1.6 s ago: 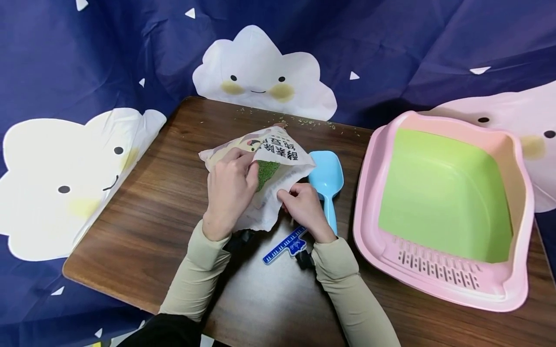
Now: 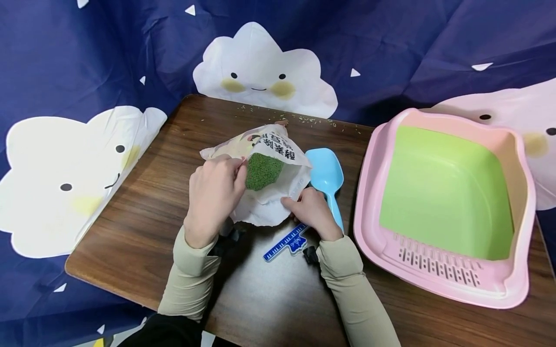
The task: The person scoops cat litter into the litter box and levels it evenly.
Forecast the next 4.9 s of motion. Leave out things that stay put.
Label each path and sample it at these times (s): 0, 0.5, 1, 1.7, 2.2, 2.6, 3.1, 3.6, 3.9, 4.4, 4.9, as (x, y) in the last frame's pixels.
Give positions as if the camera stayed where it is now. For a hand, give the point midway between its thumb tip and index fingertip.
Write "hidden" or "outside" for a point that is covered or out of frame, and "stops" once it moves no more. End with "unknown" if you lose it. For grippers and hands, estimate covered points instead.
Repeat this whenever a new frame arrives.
white cat litter bag: (261, 173) (263, 173) (268, 170) (272, 166) stops
light blue plastic scoop: (328, 184) (328, 184) (328, 184) (328, 184) (328, 184) (328, 184) (328, 184) (328, 184) (331, 186) (329, 184) (346, 171)
left hand: (247, 173) (248, 160) (251, 141) (257, 139) (260, 139) (260, 136) (259, 136) (261, 136) (267, 138) (268, 138) (273, 143)
right hand: (294, 206) (291, 204) (296, 208) (303, 195) (307, 196) (310, 197) (325, 190) (334, 200) (335, 208) (336, 203) (353, 184)

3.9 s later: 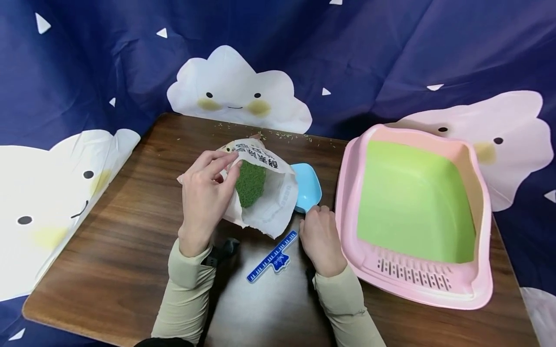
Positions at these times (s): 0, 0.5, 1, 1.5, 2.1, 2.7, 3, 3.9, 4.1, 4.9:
light blue plastic scoop: (309, 200) (308, 198) (322, 185) (334, 175) (329, 217) (295, 214) (292, 209) (289, 209) (288, 209) (280, 205)
left hand: (244, 159) (245, 159) (250, 164) (251, 171) (243, 190) (244, 189) (246, 192) (255, 193) stops
right hand: (314, 221) (315, 216) (329, 198) (350, 191) (356, 230) (320, 222) (314, 219) (308, 216) (305, 215) (296, 210)

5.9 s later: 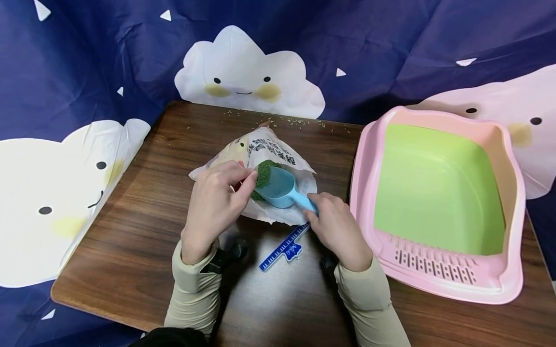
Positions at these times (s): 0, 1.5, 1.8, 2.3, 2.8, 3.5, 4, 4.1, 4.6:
light blue plastic scoop: (288, 191) (274, 182) (272, 182) (272, 184) (273, 185) (289, 190) (308, 194) (310, 193) (325, 197)
left hand: (261, 180) (264, 178) (263, 180) (260, 178) (258, 176) (260, 174) (272, 175) stops
right hand: (311, 206) (293, 195) (288, 196) (286, 195) (289, 195) (313, 205) (336, 209) (341, 209) (358, 213)

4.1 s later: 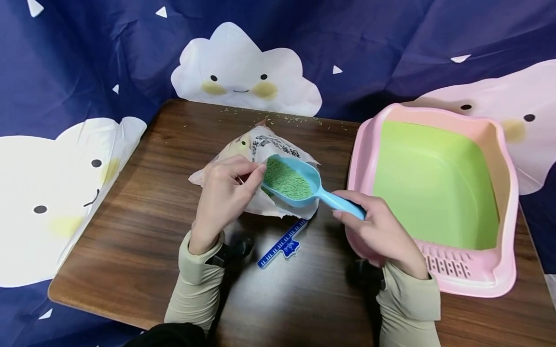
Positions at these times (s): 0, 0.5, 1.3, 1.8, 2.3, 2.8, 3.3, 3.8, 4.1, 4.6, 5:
light blue plastic scoop: (308, 189) (322, 192) (338, 198) (352, 200) (374, 192) (406, 178) (427, 171) (438, 170) (437, 172) (434, 176) (434, 180)
right hand: (338, 204) (356, 208) (375, 216) (394, 220) (417, 215) (446, 208) (461, 203) (465, 196) (462, 196) (456, 197) (452, 200)

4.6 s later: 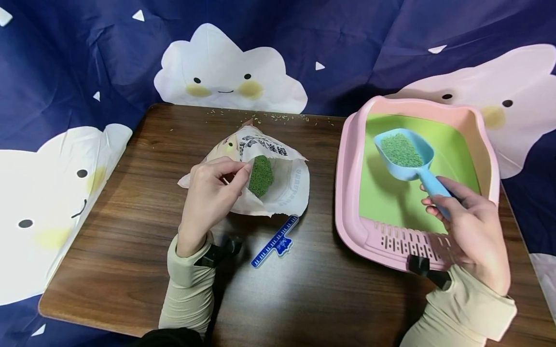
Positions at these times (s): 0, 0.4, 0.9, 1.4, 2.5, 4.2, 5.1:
light blue plastic scoop: (416, 167) (416, 171) (415, 175) (415, 177) (418, 177) (431, 176) (443, 175)
right hand: (437, 187) (434, 189) (436, 191) (435, 191) (438, 191) (448, 195) (461, 196)

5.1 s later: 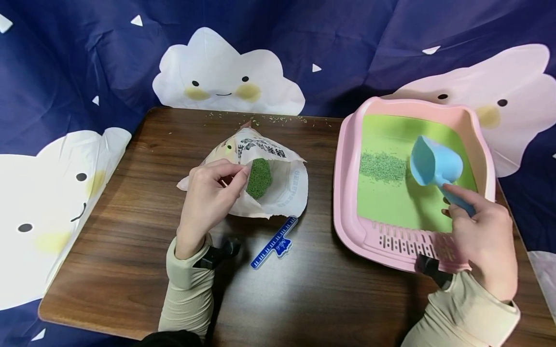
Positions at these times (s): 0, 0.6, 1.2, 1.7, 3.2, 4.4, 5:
light blue plastic scoop: (439, 174) (444, 156) (401, 174) (356, 194) (300, 197) (282, 190) (276, 185)
right hand: (456, 195) (475, 186) (451, 199) (406, 209) (321, 203) (299, 198) (290, 193)

